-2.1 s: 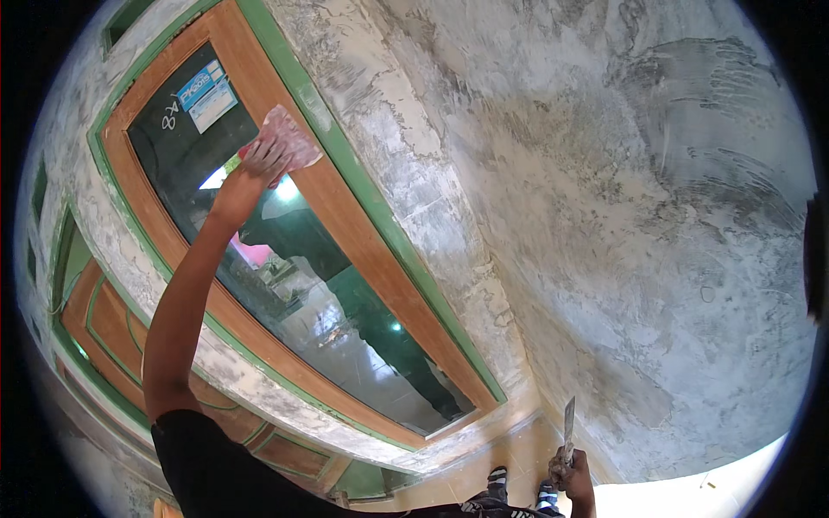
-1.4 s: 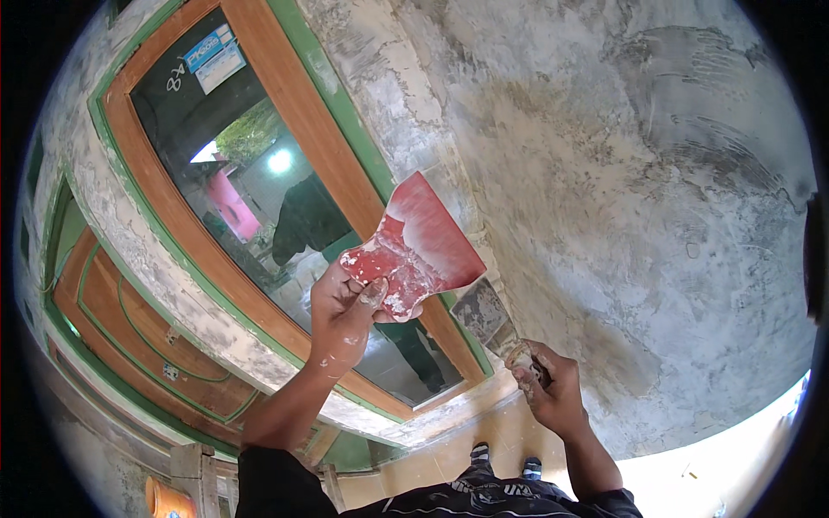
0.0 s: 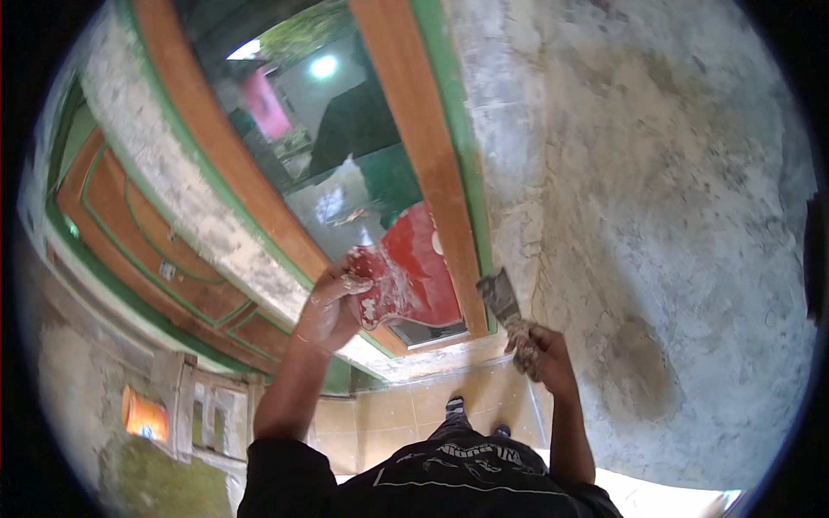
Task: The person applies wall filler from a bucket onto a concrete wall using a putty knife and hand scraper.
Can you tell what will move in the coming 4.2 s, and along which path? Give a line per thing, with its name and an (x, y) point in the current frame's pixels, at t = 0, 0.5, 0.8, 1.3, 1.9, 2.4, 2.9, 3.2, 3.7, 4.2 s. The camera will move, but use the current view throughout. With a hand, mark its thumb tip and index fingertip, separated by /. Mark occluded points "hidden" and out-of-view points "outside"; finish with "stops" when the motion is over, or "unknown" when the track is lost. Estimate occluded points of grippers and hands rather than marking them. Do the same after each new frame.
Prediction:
red plastic hand scraper: (404, 272) (381, 430) (317, 509) outside (212, 514) (170, 479) (149, 447) (146, 438) stops
metal putty knife: (510, 319) (518, 432) (529, 432) (438, 465) (292, 430) (156, 382) (135, 404) (136, 401) (136, 396) (149, 394)
left hand: (366, 281)/(379, 256) (357, 430)/(367, 422) (302, 512)/(308, 503) outside outside (165, 486)/(163, 478) (142, 448)/(142, 442) (140, 439)/(141, 434) (136, 441)/(138, 437) (133, 434)/(135, 426)
right hand: (520, 341)/(516, 338) (515, 445)/(518, 446) (531, 450)/(537, 441) (450, 479)/(445, 463) (291, 436)/(297, 434) (165, 398)/(158, 382) (135, 404)/(135, 399) (139, 411)/(137, 407) (133, 394)/(135, 390) (145, 406)/(152, 399)

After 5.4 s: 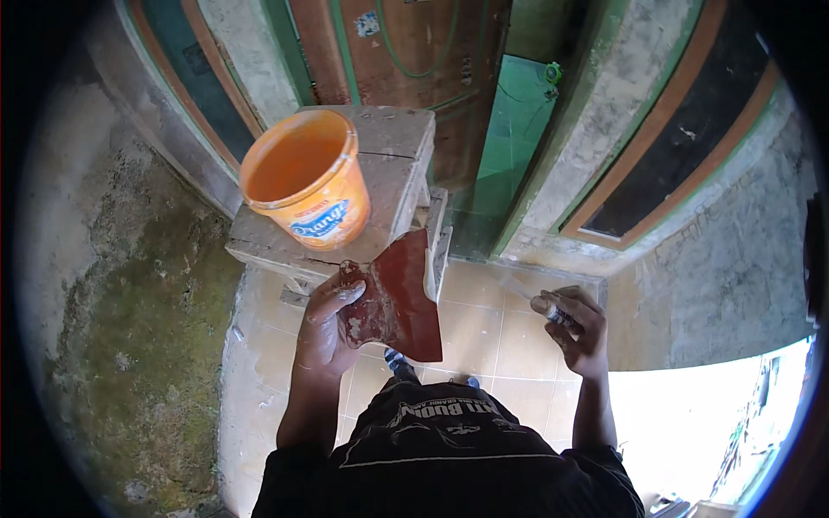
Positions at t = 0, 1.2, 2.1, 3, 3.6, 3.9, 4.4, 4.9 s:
red plastic hand scraper: (395, 300) (627, 330) (655, 224) (739, 138) (775, 132) (763, 132) (759, 127) (763, 134)
metal putty knife: (539, 303) (633, 362) (670, 284) (688, 241) (702, 245) (697, 248) (697, 246) (702, 251)
left hand: (360, 288)/(369, 273) (606, 341)/(618, 328) (650, 206)/(651, 208) (734, 126)/(734, 124) (766, 133)/(774, 134) (752, 136)/(759, 140) (748, 132)/(753, 133) (752, 140)/(759, 142)
right hand: (546, 326)/(548, 307) (647, 379)/(631, 378) (671, 302)/(680, 289) (688, 252)/(689, 246) (701, 257)/(701, 251) (697, 259)/(697, 255) (697, 258)/(698, 252) (702, 262)/(702, 258)

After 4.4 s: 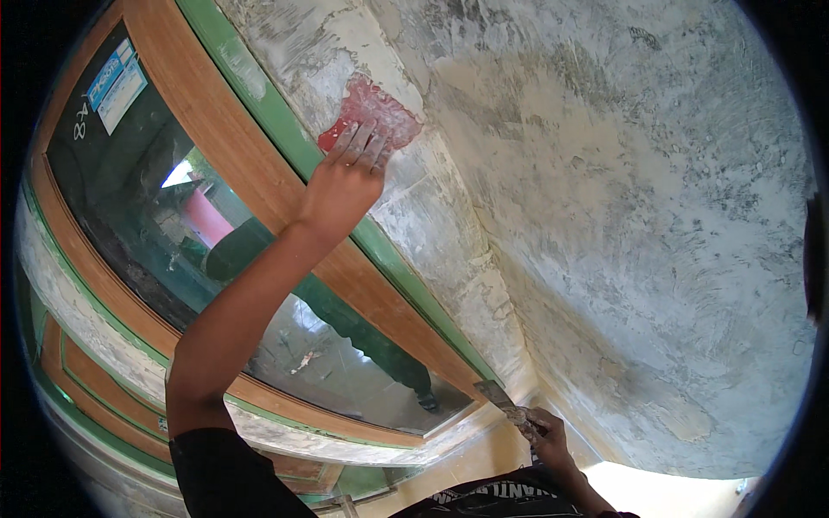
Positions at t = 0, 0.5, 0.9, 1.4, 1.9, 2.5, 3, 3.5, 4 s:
red plastic hand scraper: (372, 120) (369, 134) (342, 164) (354, 106) (387, 122) (313, 291) (421, 467) outside outside
metal putty knife: (509, 409) (522, 408) (522, 408) (518, 417) (524, 432) (517, 471) (480, 495) outside outside
left hand: (369, 174)/(381, 151) (367, 189)/(380, 165) (330, 219)/(347, 187) (350, 164)/(360, 143) (378, 177)/(397, 151) (307, 335)/(320, 312) (389, 495)/(394, 479) outside outside
right hand: (519, 429)/(519, 414) (531, 428)/(532, 416) (530, 428)/(529, 415) (531, 436)/(528, 422) (533, 450)/(531, 442) (520, 493)/(520, 480) outside outside outside

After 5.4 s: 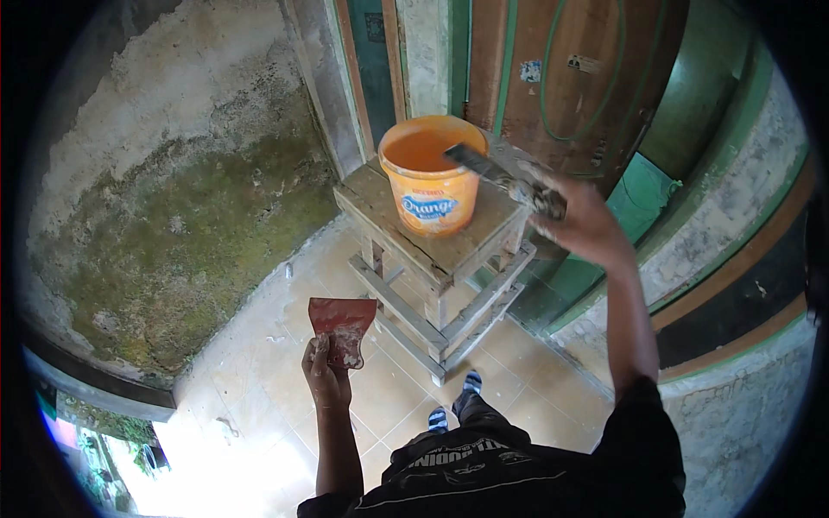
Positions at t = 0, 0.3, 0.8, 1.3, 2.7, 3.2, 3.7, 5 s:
red plastic hand scraper: (341, 328) (326, 269) (377, 198) (383, 222) (383, 222) (434, 236) (435, 238) (366, 231)
metal putty knife: (505, 181) (476, 158) (500, 220) (500, 220) (500, 220) (500, 220) (542, 272) (566, 251)
orange plastic bucket: (433, 175) (433, 175) (433, 175) (470, 199) (530, 241) (517, 223) stops
tall wooden stool: (440, 253) (440, 253) (440, 253) (458, 232) (504, 262) stops
left hand: (323, 337)/(329, 341) (309, 274)/(314, 278) (360, 195)/(347, 190) (380, 189)/(392, 197) (426, 207)/(436, 199) (432, 231)/(404, 217) (421, 244)/(410, 228) (349, 210)/(353, 204)
right hand: (535, 218)/(528, 173) (495, 152)/(489, 130) (540, 244)/(546, 240) (531, 253)/(523, 250) (582, 284)/(574, 274) (633, 172)/(634, 189) (535, 213)/(557, 203) (570, 198)/(577, 192)

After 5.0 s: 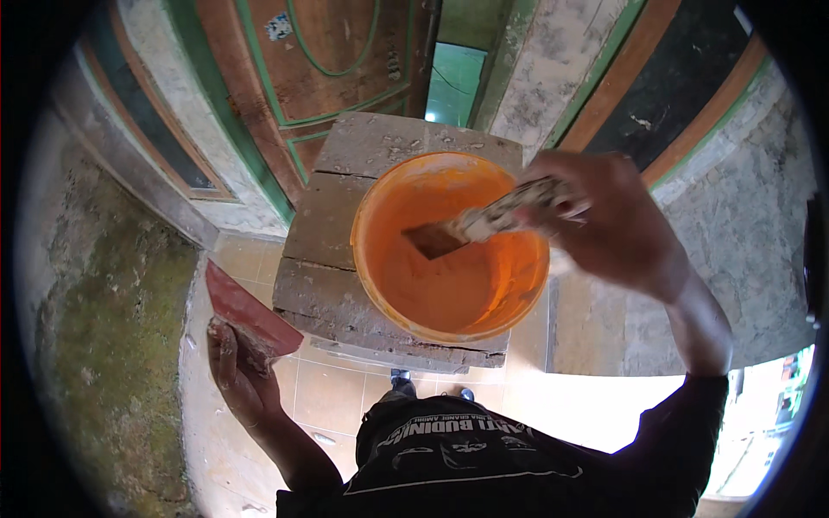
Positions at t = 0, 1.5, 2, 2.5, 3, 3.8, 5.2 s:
red plastic hand scraper: (251, 321) (489, 382) (529, 395) (554, 367) (584, 398) (640, 285) (666, 155)
metal putty knife: (486, 220) (571, 345) (578, 368) (593, 390) (637, 398) (645, 340) (640, 245)
left hand: (227, 339)/(224, 325) (491, 401)/(491, 380) (541, 397)/(545, 377) (574, 399)/(568, 371) (596, 405)/(601, 392) (650, 287)/(647, 282) (676, 150)/(675, 144)
right hand: (524, 212)/(527, 195) (599, 362)/(607, 343) (617, 371)/(602, 383) (625, 410)/(610, 417) (651, 419)/(648, 411) (668, 355)/(656, 356) (651, 256)/(655, 248)

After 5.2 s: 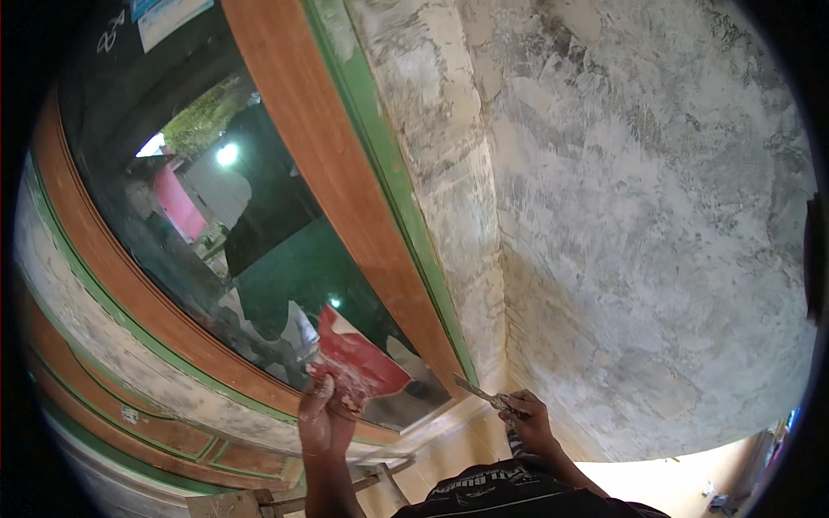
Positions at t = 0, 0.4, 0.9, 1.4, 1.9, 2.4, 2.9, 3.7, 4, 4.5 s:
red plastic hand scraper: (354, 363) (311, 114) (382, 28) (370, 43) (341, 58) (397, 39) (368, 246) (482, 444) (516, 464) outside
metal putty knife: (490, 398) (513, 378) (518, 378) (513, 386) (508, 386) (500, 398) (489, 408) (548, 434) (603, 441) (581, 472)
left hand: (327, 379)/(330, 359) (292, 173)/(293, 133) (346, 72)/(392, 46) (333, 82)/(373, 53) (300, 94)/(333, 72) (366, 76)/(404, 53) (331, 293)/(340, 263) (460, 453)/(472, 433) (487, 479)/(497, 451) outside/(486, 515)
right hand: (500, 417)/(501, 400) (512, 393)/(513, 374) (513, 391)/(515, 372) (510, 397)/(512, 380) (506, 403)/(507, 385) (502, 415)/(503, 396) (499, 429)/(497, 413) (576, 455)/(557, 450) (599, 457)/(604, 441) (608, 475)/(612, 472)

